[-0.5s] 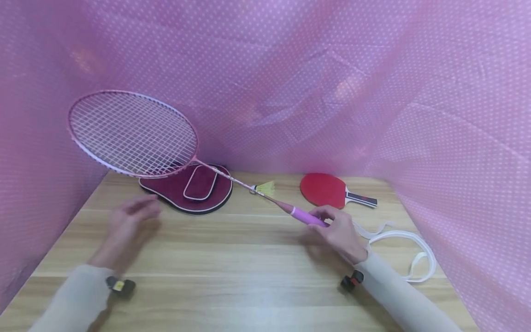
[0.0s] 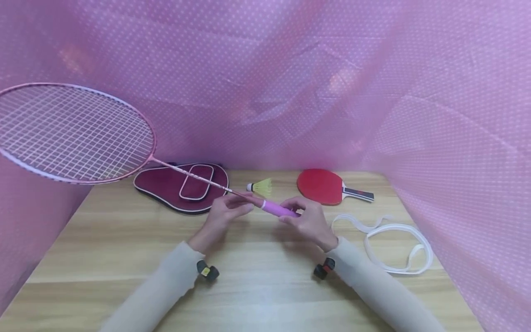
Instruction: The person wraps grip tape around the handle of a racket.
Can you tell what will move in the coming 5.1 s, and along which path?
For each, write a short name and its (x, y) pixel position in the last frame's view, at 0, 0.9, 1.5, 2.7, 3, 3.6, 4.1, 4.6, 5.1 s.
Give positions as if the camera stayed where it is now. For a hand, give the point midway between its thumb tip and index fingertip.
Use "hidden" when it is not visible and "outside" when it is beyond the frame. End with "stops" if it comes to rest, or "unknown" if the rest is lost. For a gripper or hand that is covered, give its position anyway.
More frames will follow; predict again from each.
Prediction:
pink badminton racket: (184, 172) (187, 171) (185, 167) (183, 184) (182, 194) stops
white grip tape: (381, 243) (381, 243) (381, 243) (381, 243) (381, 243) (381, 243) (398, 255) (395, 254) (392, 253)
left hand: (248, 201) (258, 202) (254, 194) (253, 203) (255, 210) stops
right hand: (277, 212) (275, 212) (272, 204) (327, 187) (385, 190) (417, 222) (395, 211) (396, 210) (396, 181)

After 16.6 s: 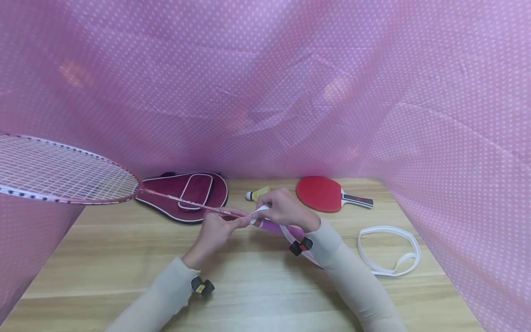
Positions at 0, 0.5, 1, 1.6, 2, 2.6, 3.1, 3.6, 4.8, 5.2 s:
pink badminton racket: (175, 198) (173, 202) (174, 197) (180, 189) (176, 192) (177, 189) (177, 183) (181, 177) (179, 192) (181, 192)
white grip tape: (363, 251) (359, 249) (357, 248) (358, 248) (353, 246) (352, 244) (346, 239) (345, 240) (356, 247) (355, 244)
left hand: (247, 216) (244, 212) (243, 211) (245, 208) (244, 209) (242, 208) (240, 202) (240, 198) (245, 214) (247, 215)
right hand: (251, 218) (247, 211) (245, 209) (246, 209) (244, 211) (248, 206) (242, 200) (243, 199) (257, 213) (256, 208)

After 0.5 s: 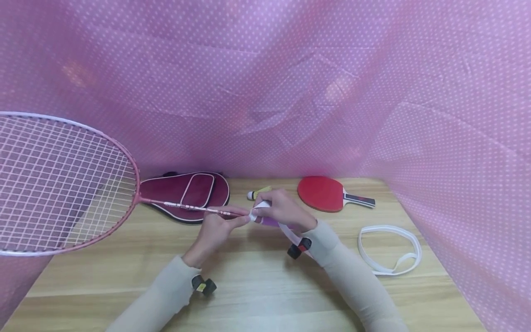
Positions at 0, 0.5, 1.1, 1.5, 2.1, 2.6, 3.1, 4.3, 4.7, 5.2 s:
pink badminton racket: (174, 205) (175, 200) (181, 191) (177, 195) (178, 192) (177, 186) (181, 179) (181, 194) (182, 195) (182, 200)
white grip tape: (363, 251) (362, 250) (362, 251) (358, 248) (356, 246) (350, 241) (349, 242) (361, 249) stops
left hand: (246, 215) (246, 213) (247, 210) (246, 211) (244, 211) (242, 204) (242, 201) (247, 216) stops
right hand: (249, 213) (247, 212) (248, 211) (246, 213) (250, 208) (244, 202) (244, 201) (259, 215) (259, 211) (253, 217)

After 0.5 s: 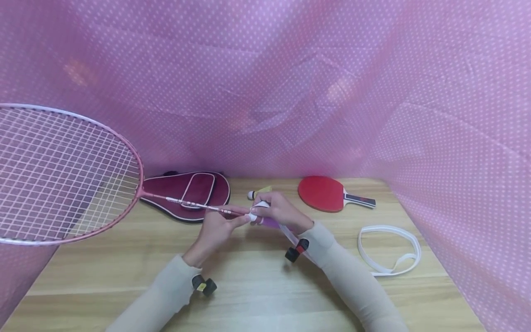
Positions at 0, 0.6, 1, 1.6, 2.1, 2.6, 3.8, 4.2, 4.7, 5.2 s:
pink badminton racket: (176, 201) (182, 192) (178, 196) (179, 192) (178, 186) (182, 180) (182, 195) (183, 196) (183, 201) (184, 192)
white grip tape: (363, 251) (363, 252) (359, 250) (357, 247) (351, 243) (350, 243) (362, 250) (360, 247) stops
left hand: (247, 214) (248, 211) (247, 212) (245, 211) (243, 205) (243, 201) (249, 217) (251, 218) (250, 221) (251, 215)
right hand: (248, 212) (249, 212) (247, 213) (251, 208) (245, 203) (245, 202) (260, 216) (260, 211) (254, 217) (255, 214)

